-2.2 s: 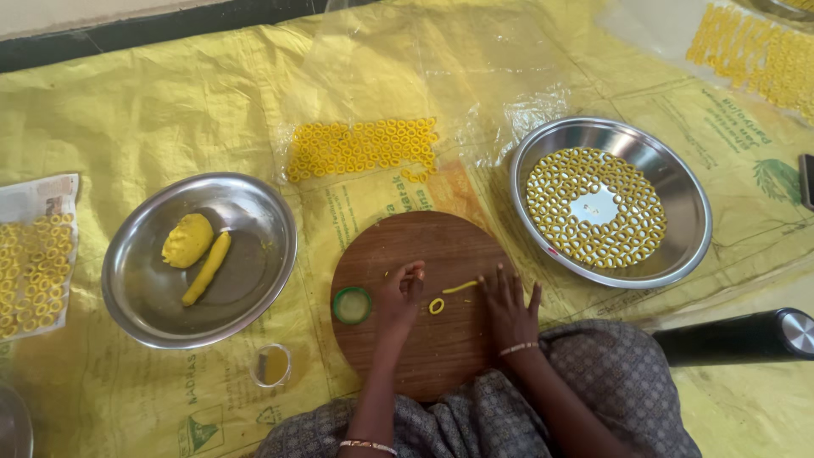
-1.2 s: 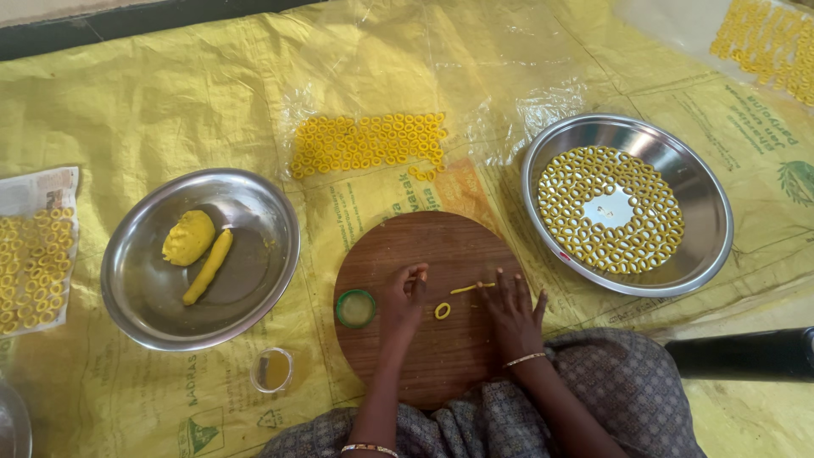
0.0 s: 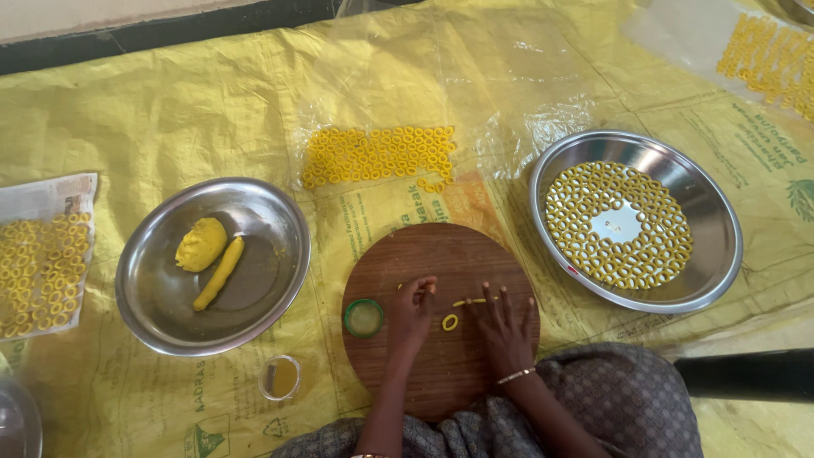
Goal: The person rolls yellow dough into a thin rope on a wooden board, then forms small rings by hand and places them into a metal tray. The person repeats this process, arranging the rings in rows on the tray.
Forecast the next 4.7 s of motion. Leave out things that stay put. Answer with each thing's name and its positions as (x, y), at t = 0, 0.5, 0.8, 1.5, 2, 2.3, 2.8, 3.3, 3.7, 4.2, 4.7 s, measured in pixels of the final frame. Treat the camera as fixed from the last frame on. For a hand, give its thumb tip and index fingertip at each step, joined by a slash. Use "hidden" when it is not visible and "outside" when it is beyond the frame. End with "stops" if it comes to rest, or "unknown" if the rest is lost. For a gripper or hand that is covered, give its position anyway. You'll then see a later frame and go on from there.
yellow dough rope shaped into a ring: (473, 302) (461, 298) (453, 303) (443, 295) (452, 300) (453, 303) (453, 305) (452, 307) (455, 304) (452, 306) (451, 311)
left hand: (432, 287)/(434, 278) (429, 285)/(430, 277) (428, 286)/(429, 279) (421, 287)/(433, 284) (443, 287)/(444, 281) (447, 289)/(447, 285) (452, 291)/(455, 292) (450, 293)/(448, 286) (449, 293)/(452, 293) (449, 295)/(451, 291) (451, 294)/(451, 298)
right hand: (487, 324)/(465, 294) (479, 314)/(460, 291) (466, 307)/(457, 295) (454, 303)/(454, 291) (465, 298)/(462, 288) (464, 299)/(460, 285) (463, 304)/(459, 291) (464, 300)/(459, 289) (467, 299)/(460, 290) (470, 301)/(462, 291) (457, 309)/(458, 293)

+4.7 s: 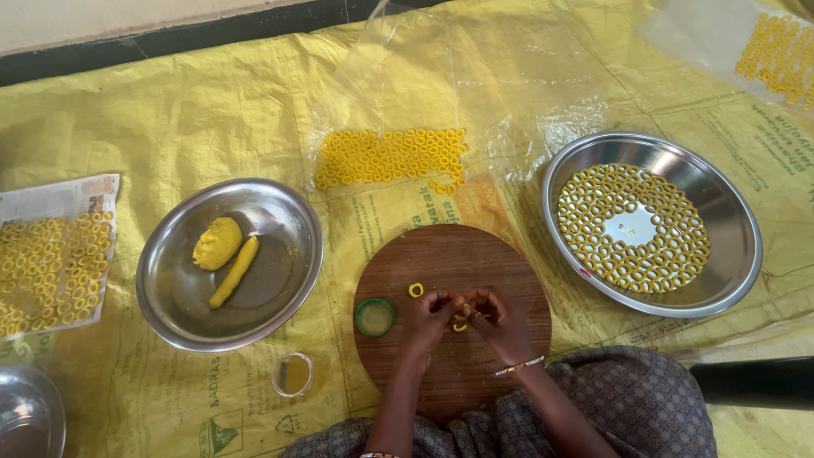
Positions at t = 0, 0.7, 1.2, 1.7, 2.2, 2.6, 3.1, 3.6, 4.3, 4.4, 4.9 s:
yellow dough rope shaped into a ring: (460, 314) (465, 312) (467, 309) (465, 313) (465, 308) (463, 305) (462, 304) (466, 306) (463, 301) stops
right hand: (467, 312)/(468, 296) (473, 311)/(470, 301) (476, 305)/(472, 297) (471, 306)/(470, 292) (477, 299)/(470, 291) (475, 304)/(467, 298) (474, 303)/(466, 296) (463, 310)/(464, 300) (466, 308)/(465, 292) (465, 308)/(462, 296) (471, 300)/(470, 301)

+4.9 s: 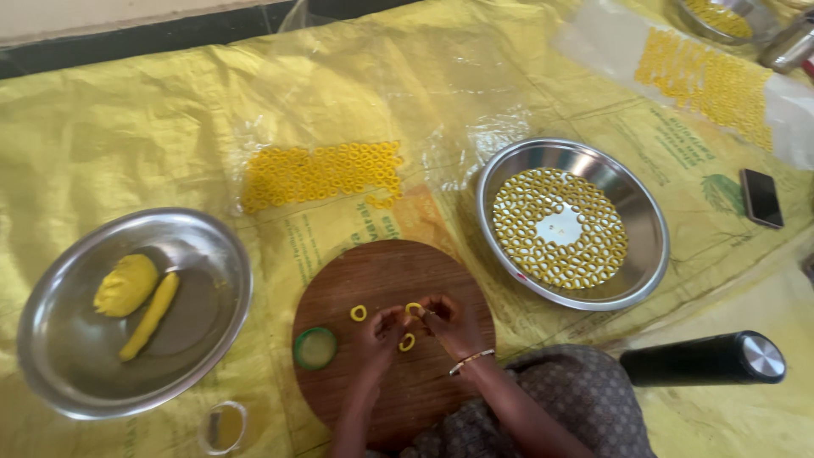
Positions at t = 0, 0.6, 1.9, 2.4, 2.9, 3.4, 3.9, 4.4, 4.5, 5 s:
yellow dough rope shaped into a ring: (415, 309) (587, 205) (551, 223) (552, 224) (551, 222) (550, 222) (549, 223) (546, 226) (547, 227) (542, 220)
left hand: (405, 319)/(404, 310) (384, 321)/(380, 317) (413, 285)/(412, 251) (415, 285)/(411, 250) (412, 289)/(410, 252) (410, 282)/(408, 253) (412, 282)/(408, 257) (414, 285)/(410, 271) (415, 281)/(410, 265) (416, 302)/(409, 255)
right hand: (419, 310)/(419, 311) (584, 210)/(590, 207) (548, 233)/(549, 228) (551, 232)/(550, 228) (551, 230)/(549, 226) (552, 231)/(548, 224) (549, 230)/(550, 222) (553, 229)/(550, 222) (553, 230)/(550, 222) (447, 333)/(432, 322)

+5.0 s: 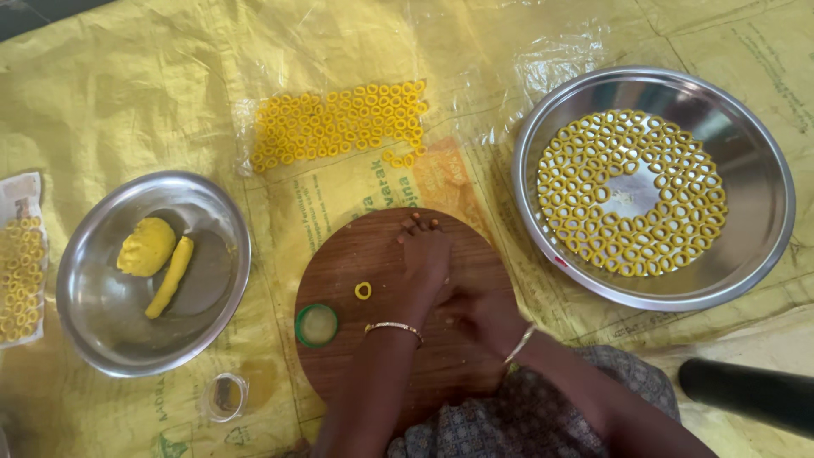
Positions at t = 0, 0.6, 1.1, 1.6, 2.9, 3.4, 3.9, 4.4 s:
oval yellow dough ring: hidden hidden (598, 222) (634, 201) (622, 200) (622, 204) hidden hidden
left hand: (435, 276)/(432, 221) (440, 245)/(431, 227) (442, 244)/(438, 227) (435, 268)/(433, 224) (437, 264)/(440, 243) (437, 254)/(441, 241) (439, 267)/(431, 224) (352, 275)/(357, 264)
right hand: (461, 321)/(445, 308) (418, 341)/(416, 326) (590, 227)/(591, 216) (629, 200)/(631, 199) (629, 212)/(614, 204) (631, 213)/(619, 205) (535, 229)/(525, 216) (468, 283)/(460, 268)

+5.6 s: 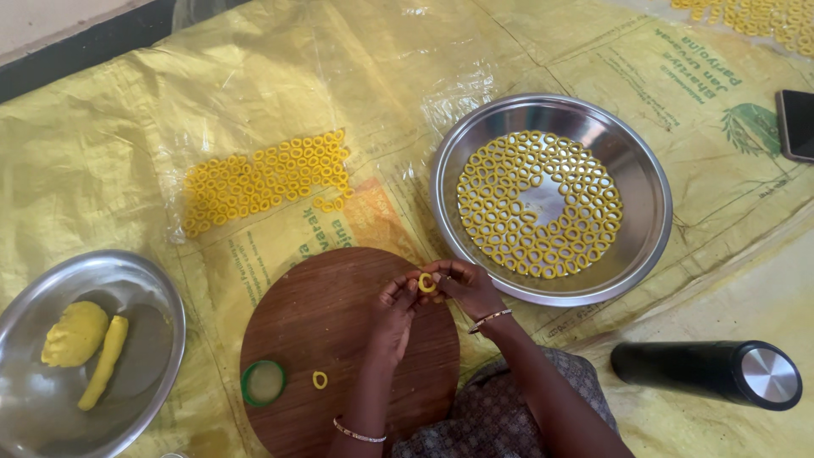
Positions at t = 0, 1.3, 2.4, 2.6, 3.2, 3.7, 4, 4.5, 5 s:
small yellow dough ring: (427, 282) (425, 283) (538, 213) (579, 216) (565, 211) stops
left hand: (414, 284)/(418, 277) (420, 281)/(414, 269) (422, 326)/(402, 299) (415, 338)/(400, 293) (414, 337)/(397, 293) (411, 342)/(391, 284) (411, 337)/(393, 280) (410, 339)/(394, 287) (409, 340)/(393, 289)
right hand: (436, 276)/(426, 270) (431, 278)/(426, 273) (526, 215)/(529, 205) (566, 214)/(570, 209) (560, 210)/(562, 211) (567, 213)/(563, 208) (571, 217)/(565, 210) stops

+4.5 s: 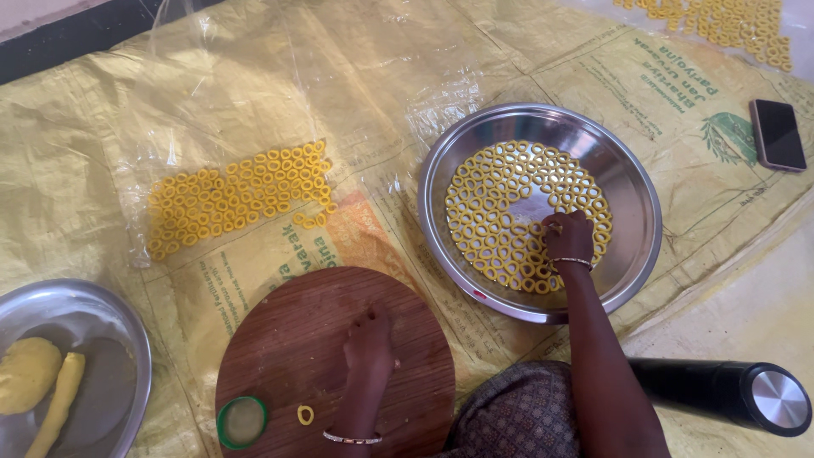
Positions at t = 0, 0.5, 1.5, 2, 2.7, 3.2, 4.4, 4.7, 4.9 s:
small yellow dough ring: (305, 415) (305, 415) (307, 411) (388, 341) (404, 326) (419, 305) (558, 225) stops
left hand: (395, 364)/(376, 310) (394, 366)/(375, 311) (304, 412)/(296, 406) (382, 344)/(377, 338) (393, 327)/(392, 319) (408, 323)/(397, 307) (415, 368)/(393, 320) stops
right hand: (550, 232)/(545, 223) (551, 232)/(547, 223) (403, 348)/(398, 340) (398, 342)/(386, 332) (410, 321)/(401, 316) (432, 304)/(428, 292) (558, 227)/(556, 220) (562, 223)/(558, 219) (565, 221)/(562, 218)

